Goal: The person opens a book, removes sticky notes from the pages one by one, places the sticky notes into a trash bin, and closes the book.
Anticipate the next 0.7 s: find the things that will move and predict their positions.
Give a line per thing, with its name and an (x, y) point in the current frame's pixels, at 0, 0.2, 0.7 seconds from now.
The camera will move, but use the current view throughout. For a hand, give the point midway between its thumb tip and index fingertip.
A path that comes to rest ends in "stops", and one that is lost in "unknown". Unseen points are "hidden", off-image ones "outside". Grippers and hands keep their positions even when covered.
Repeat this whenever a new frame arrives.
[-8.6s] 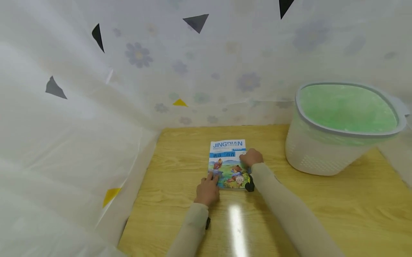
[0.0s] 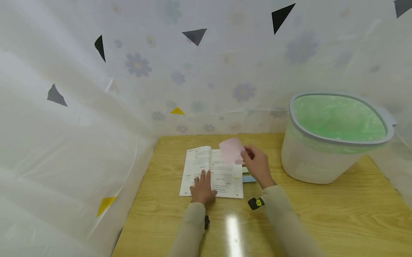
pink square sticky note: (232, 150) (247, 135) (327, 106)
right hand: (244, 150) (263, 134) (344, 107)

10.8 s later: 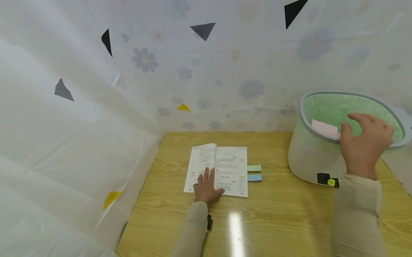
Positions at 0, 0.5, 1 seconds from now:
right hand: (351, 115) (348, 118) (324, 121)

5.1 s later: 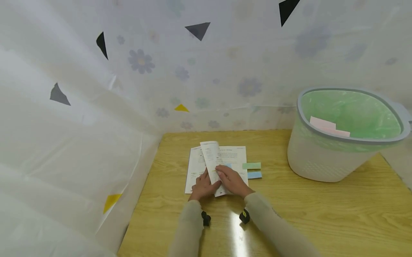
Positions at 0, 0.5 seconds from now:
right hand: (219, 170) (227, 180)

